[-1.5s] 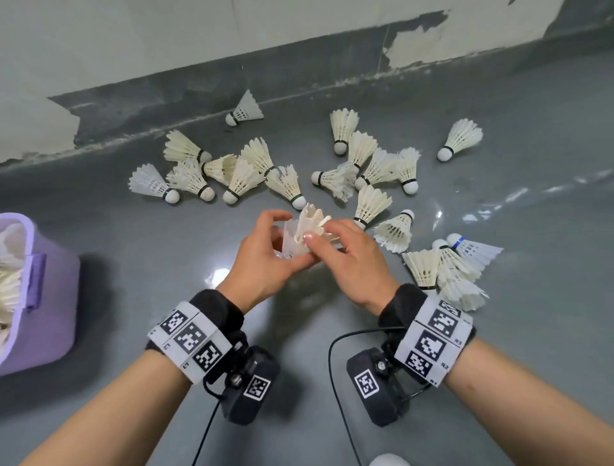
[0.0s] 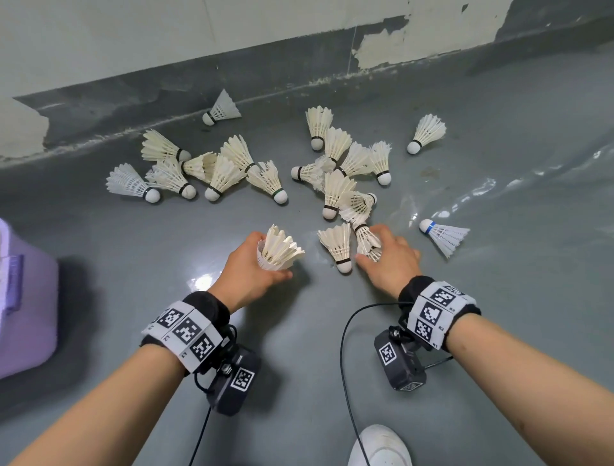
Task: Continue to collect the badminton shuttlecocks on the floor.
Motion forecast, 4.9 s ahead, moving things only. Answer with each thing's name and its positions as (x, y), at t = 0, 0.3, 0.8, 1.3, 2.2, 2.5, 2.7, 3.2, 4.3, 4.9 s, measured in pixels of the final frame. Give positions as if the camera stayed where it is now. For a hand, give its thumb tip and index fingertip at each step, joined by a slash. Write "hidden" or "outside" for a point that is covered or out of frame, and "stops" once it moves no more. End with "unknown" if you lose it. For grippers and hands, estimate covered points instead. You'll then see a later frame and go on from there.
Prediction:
shuttlecock stack with white nylon base: (275, 252) (267, 255) (272, 270) (269, 246) (269, 258) (282, 242) (291, 232) (290, 232) (303, 221) (312, 223)
white feather shuttlecock: (367, 240) (335, 221) (286, 259) (279, 236) hidden hidden hidden hidden hidden hidden
white feather shuttlecock: (337, 246) (337, 246) (337, 246) (337, 246) (278, 230) (293, 223) hidden hidden hidden hidden
white feather shuttlecock: (358, 207) (358, 207) (358, 207) (358, 207) (358, 207) (358, 207) (358, 207) (388, 219) (323, 184) (343, 188)
blue-banded nylon shuttlecock: (444, 235) (444, 235) (444, 235) (444, 235) (444, 235) (444, 235) (444, 235) (444, 235) (444, 235) (431, 224)
left hand: (293, 271)/(274, 247) (281, 275)/(262, 251) (294, 300)/(279, 252) (290, 264)/(271, 223) (300, 276)/(269, 222) (302, 249)/(285, 211) (305, 238)/(292, 206) (308, 242)/(296, 208) (323, 226)/(311, 186) (325, 232)/(315, 196)
right hand: (357, 253)/(370, 231) (334, 241)/(334, 209) (288, 276)/(267, 234) (303, 199)/(298, 179) (283, 232)/(284, 228) (305, 225)/(297, 229) (345, 214)/(347, 199) (387, 238)/(404, 214) (334, 194)/(333, 158) (429, 227)/(448, 220)

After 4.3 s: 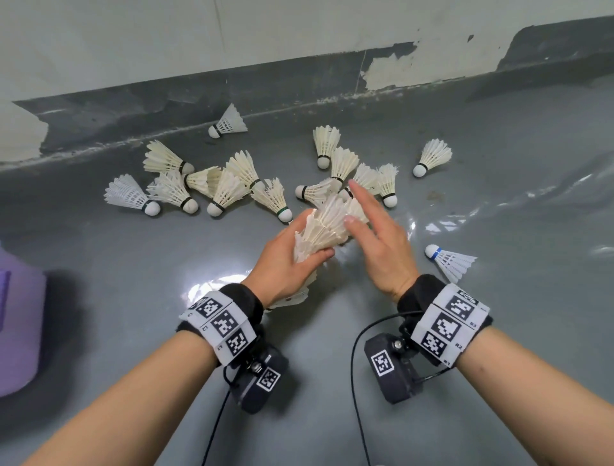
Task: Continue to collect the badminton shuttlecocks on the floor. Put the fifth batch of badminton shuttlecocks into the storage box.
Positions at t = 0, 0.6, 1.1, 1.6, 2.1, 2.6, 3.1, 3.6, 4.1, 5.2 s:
shuttlecock stack with white nylon base: (312, 245) (320, 246) (288, 247) (215, 250) (198, 230) (240, 208) (250, 164) (297, 167) (142, 184) outside
white feather shuttlecock: (338, 211) (355, 217) hidden hidden hidden hidden hidden hidden hidden hidden
blue-banded nylon shuttlecock: (451, 261) (439, 250) (321, 205) (215, 206) (193, 186) (251, 168) (263, 124) (313, 129) (154, 154) hidden
ragged white feather shuttlecock: (315, 193) (315, 193) (315, 193) (315, 193) (315, 193) (315, 193) (320, 191) (325, 120) (182, 143) hidden
left hand: (332, 250)/(320, 209) (332, 257)/(325, 219) (311, 263)/(297, 218) (251, 244)/(236, 207) (227, 228)/(214, 198) (260, 205)/(236, 175) (269, 167)/(238, 141) (314, 181)/(289, 149) (181, 221)/(117, 179) outside
right hand: (345, 220)/(345, 182) (436, 253)/(455, 247) (343, 213)/(330, 194) (260, 211)/(239, 181) (322, 209)/(336, 186) (327, 206)/(342, 183) (335, 195)/(339, 186) (339, 117)/(336, 102) (189, 151)/(184, 149) outside

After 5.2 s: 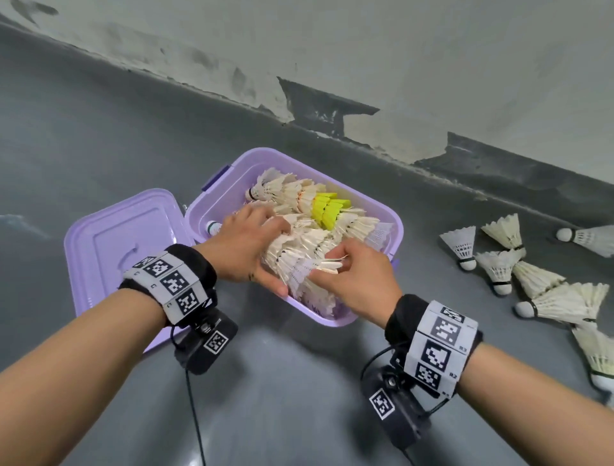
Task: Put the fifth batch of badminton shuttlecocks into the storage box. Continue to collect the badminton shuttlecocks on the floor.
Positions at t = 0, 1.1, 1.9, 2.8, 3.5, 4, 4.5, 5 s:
purple storage box: (296, 231) (408, 247) (429, 253) (421, 244) stops
purple box lid: (125, 252) (125, 252) (125, 252) (257, 248) (428, 334) stops
shuttlecock stack with white nylon base: (283, 255) (409, 278) (394, 269) stops
left hand: (290, 291)/(287, 234) (464, 287)/(433, 220) (272, 230)/(257, 213) (315, 306)/(301, 278) (612, 294)/(574, 318) outside outside/(606, 335) outside
right hand: (310, 271)/(328, 260) (494, 305)/(487, 276) (351, 252)/(347, 239) (426, 260)/(424, 240) outside outside outside outside

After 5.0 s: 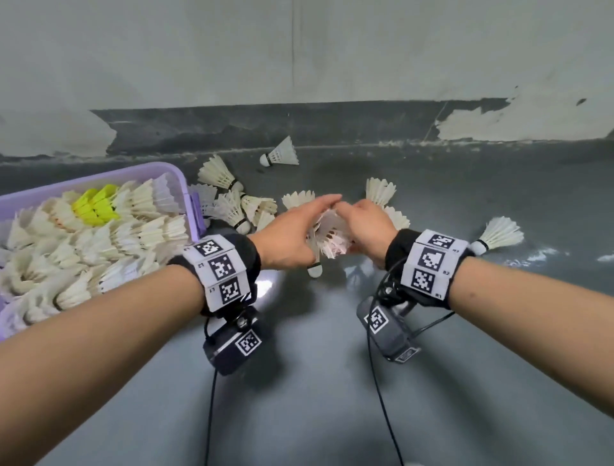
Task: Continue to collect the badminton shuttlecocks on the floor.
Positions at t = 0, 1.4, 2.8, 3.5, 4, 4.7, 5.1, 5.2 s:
white feather shuttlecock stack: (331, 235) (333, 247) (307, 265) (325, 242) (385, 248) (319, 240) (294, 251) (294, 241)
white feather shuttlecock: (498, 235) (498, 235) (498, 235) (498, 235) (501, 228) (374, 206) (306, 232) (307, 225)
left hand: (314, 253)/(339, 198) (363, 263)/(343, 233) (337, 270)/(325, 241) (358, 241)/(336, 214) (424, 248)/(398, 221) (356, 245)/(335, 223) (330, 250)/(313, 230) (319, 241)/(303, 220)
right hand: (328, 201)/(332, 220) (400, 231)/(411, 220) (367, 221)/(364, 223) (421, 220)/(423, 214) (468, 239)/(502, 212) (380, 198)/(381, 198) (316, 221)/(312, 225) (336, 206)/(333, 203)

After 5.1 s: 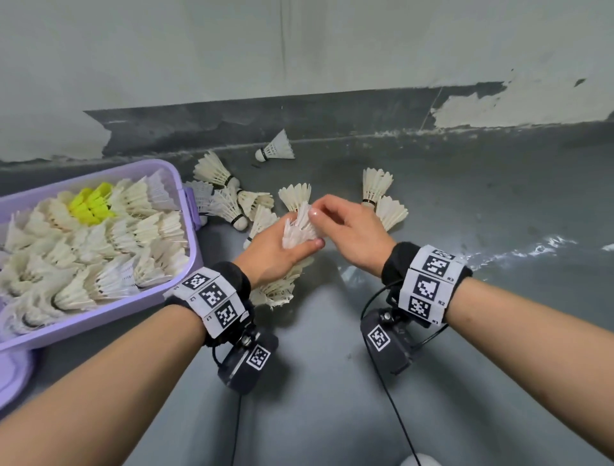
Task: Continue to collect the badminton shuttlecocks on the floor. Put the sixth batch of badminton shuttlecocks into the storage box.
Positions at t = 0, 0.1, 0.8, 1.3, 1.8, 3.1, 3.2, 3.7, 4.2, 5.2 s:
white feather shuttlecock stack: (293, 245) (291, 235) (289, 244) (280, 238) (267, 232) (284, 213) (282, 197) (201, 140) (45, 216) (88, 249)
white feather shuttlecock: (390, 212) (390, 212) (320, 198) (290, 212) (276, 207) hidden hidden hidden hidden hidden
white feather shuttlecock: (375, 185) (375, 185) (375, 185) (375, 185) (334, 185) (313, 175) (316, 157) (270, 109) hidden hidden
left hand: (326, 241)/(310, 222) (316, 232)/(299, 213) (314, 249)/(296, 223) (301, 238)/(286, 213) (285, 232)/(268, 208) (313, 227)/(288, 194) (308, 215)/(278, 177) (222, 152)/(186, 109) outside/(10, 210) (100, 249)/(106, 216)
right hand: (312, 211)/(308, 216) (331, 196)/(329, 194) (327, 195)/(328, 205) (310, 192)/(301, 204) (332, 212)/(332, 197) (320, 174)/(325, 197) (319, 161)/(327, 185) (270, 114)/(268, 146) (111, 217)/(135, 230) (129, 241)/(116, 204)

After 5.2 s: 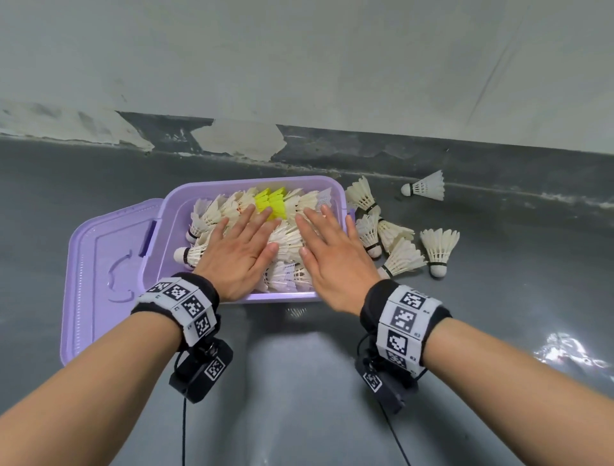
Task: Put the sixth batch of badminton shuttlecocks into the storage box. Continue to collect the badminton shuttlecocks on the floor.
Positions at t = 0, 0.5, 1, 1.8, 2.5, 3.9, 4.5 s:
white feather shuttlecock: (403, 258) (403, 258) (409, 257) (418, 254) (418, 260) (336, 228) (341, 217)
white feather shuttlecock: (439, 251) (439, 251) (439, 251) (448, 248) (457, 244) (339, 225) hidden
cream feather shuttlecock: (393, 233) (393, 233) (393, 233) (393, 233) (393, 233) (403, 173) (350, 211)
left hand: (276, 244)/(279, 215) (276, 225)/(270, 181) (411, 242)/(411, 223) (421, 267)/(419, 235) (447, 290)/(421, 236) (364, 241)/(337, 221) (366, 225)/(341, 197)
right hand: (302, 245)/(298, 211) (301, 227)/(306, 179) (408, 248)/(418, 229) (472, 234)/(481, 210) (470, 227)/(475, 218) (411, 179)/(410, 159) (374, 194)/(361, 183)

